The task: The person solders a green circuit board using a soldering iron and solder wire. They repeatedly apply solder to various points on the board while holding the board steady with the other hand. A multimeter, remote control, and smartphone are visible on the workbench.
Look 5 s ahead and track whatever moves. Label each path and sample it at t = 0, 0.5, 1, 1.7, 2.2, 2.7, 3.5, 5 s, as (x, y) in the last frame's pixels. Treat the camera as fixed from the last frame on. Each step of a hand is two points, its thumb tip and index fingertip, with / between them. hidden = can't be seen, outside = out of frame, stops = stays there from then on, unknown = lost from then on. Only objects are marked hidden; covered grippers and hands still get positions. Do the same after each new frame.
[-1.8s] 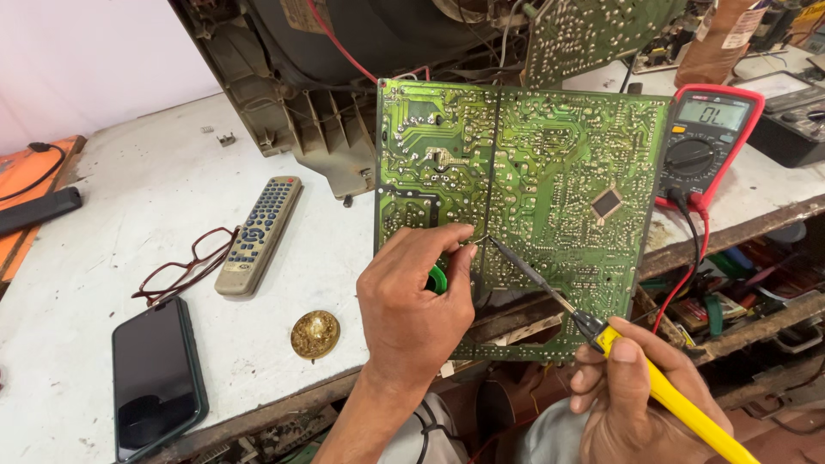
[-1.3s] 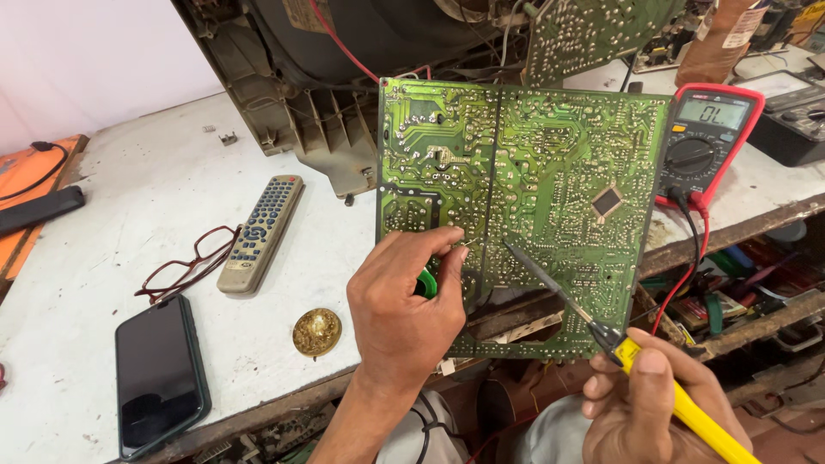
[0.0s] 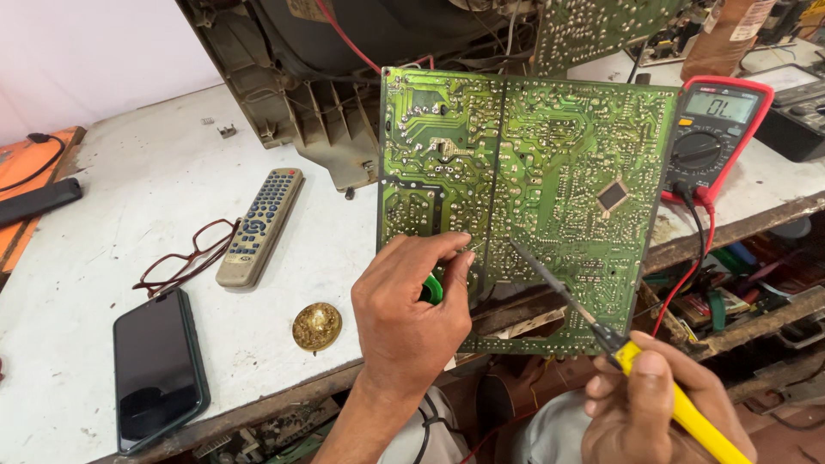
yellow-handled soldering iron: (627, 354) (627, 351) (616, 344) (616, 345) (624, 351) (619, 352) (627, 357) (635, 370)
green spool of solder wire: (432, 286) (442, 281) (455, 277) (449, 280) (447, 282) (450, 283) (448, 285) (315, 328)
left hand: (467, 256)/(463, 238) (476, 253)/(473, 233) (485, 248)/(483, 230) (482, 249)/(480, 230) (481, 253)/(478, 235) (484, 253)/(481, 234) (483, 253)/(480, 234) (343, 277)/(324, 272)
right hand: (662, 355)/(644, 343) (659, 350)/(642, 342) (646, 344)/(636, 333) (644, 345)/(635, 335) (656, 351)/(640, 342) (648, 351)/(631, 347) (660, 357)/(646, 348) (670, 366)/(650, 364)

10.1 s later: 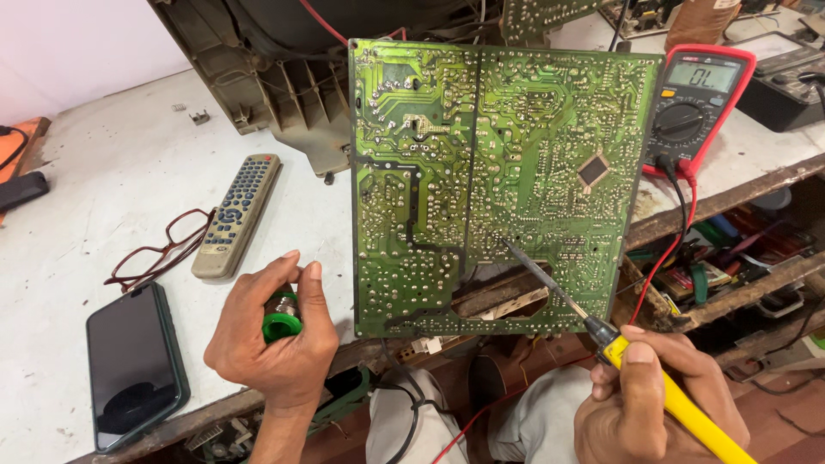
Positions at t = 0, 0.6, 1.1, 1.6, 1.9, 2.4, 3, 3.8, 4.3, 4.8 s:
yellow-handled soldering iron: (616, 351) (613, 356) (593, 366) (604, 369) (615, 365) (624, 366) (631, 367) (624, 365) (628, 370) (612, 372)
green spool of solder wire: (281, 318) (281, 318) (280, 319) (281, 320) (285, 319) (289, 322) (292, 322) stops
left hand: (310, 264)/(288, 257) (311, 262)/(287, 256) (310, 262)/(288, 257) (311, 264)/(288, 258) (315, 264)/(290, 256) (315, 266)/(295, 260) (316, 266)/(300, 261) stops
right hand: (651, 346)/(635, 341) (649, 348)/(638, 349) (620, 362)/(624, 355) (630, 362)/(632, 366) (645, 370)/(651, 364) (649, 363)/(654, 366) (653, 363)/(660, 359) (643, 363)/(632, 371) (642, 361)/(646, 362) (650, 362)/(643, 360)

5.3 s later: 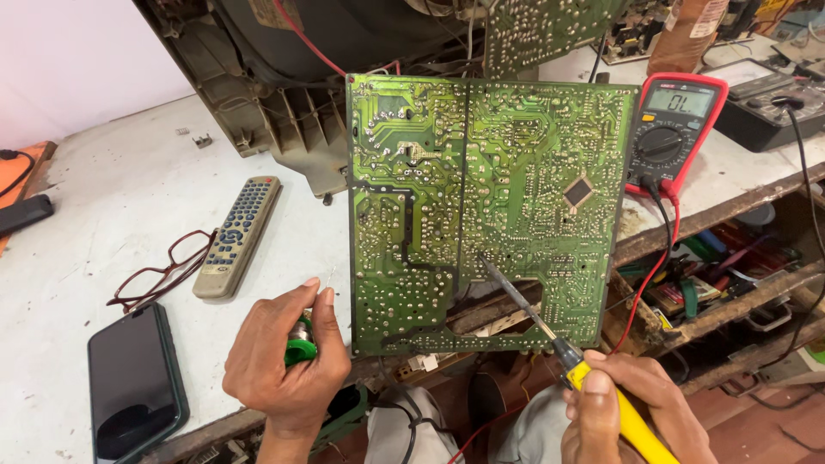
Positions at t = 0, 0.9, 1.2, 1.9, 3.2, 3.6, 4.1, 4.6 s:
yellow-handled soldering iron: (580, 375) (562, 351) (551, 350) (538, 347) (533, 348) (541, 358) (537, 353) (533, 362)
right hand: (602, 371)/(599, 365) (570, 353)/(576, 336) (560, 353)/(570, 335) (543, 352)/(556, 336) (541, 355)/(551, 340) (551, 355)/(558, 345) (546, 354)/(552, 342) (541, 359)/(549, 349)

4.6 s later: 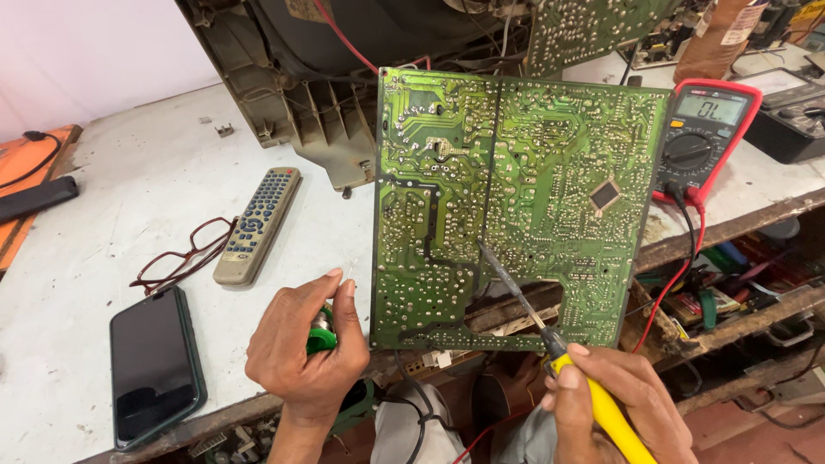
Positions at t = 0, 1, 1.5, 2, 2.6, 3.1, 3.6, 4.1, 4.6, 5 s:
right hand: (571, 362)/(579, 353) (564, 358)/(575, 343) (565, 357)/(576, 342) (566, 356)/(574, 337) (559, 362)/(570, 344) (561, 359)/(572, 340) (562, 356)/(570, 337) stops

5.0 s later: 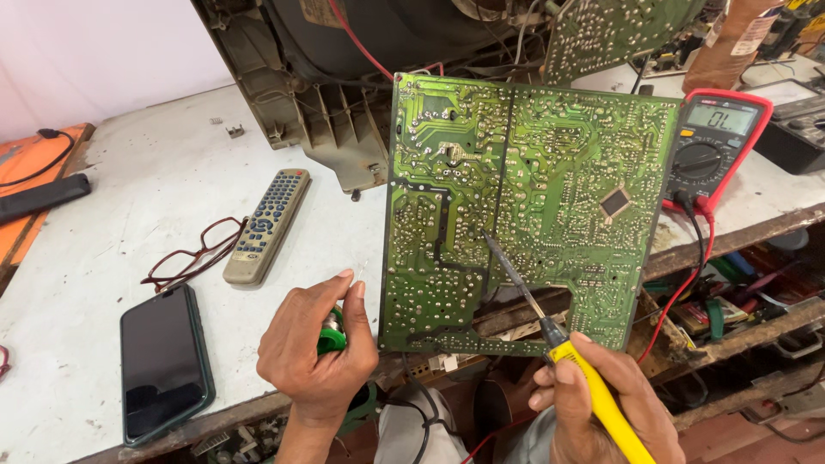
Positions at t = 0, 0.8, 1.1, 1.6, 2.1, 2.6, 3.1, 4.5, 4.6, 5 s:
yellow-handled soldering iron: (563, 353) (569, 352) (569, 351) (574, 358) (584, 355) (607, 339) (748, 197) (775, 218) (736, 238) (737, 301)
green spool of solder wire: (331, 333) (333, 334) (333, 334) (331, 332) (328, 330) (328, 330) (319, 326) (341, 317) (329, 321) (277, 329)
left hand: (354, 283)/(343, 273) (357, 284)/(346, 275) (355, 283)/(346, 273) (353, 283)/(342, 271) (352, 282)/(341, 271) (351, 283)/(340, 271) (342, 281)/(329, 264) (380, 281)/(378, 266) (364, 276)/(361, 261) (298, 318)/(267, 262)
right hand: (574, 359)/(581, 337) (583, 358)/(590, 337) (583, 358)/(590, 337) (592, 366)/(596, 343) (601, 363)/(606, 340) (635, 339)/(630, 323) (795, 167)/(757, 180) (821, 195)/(780, 205) (775, 222)/(745, 226) (774, 292)/(751, 289)

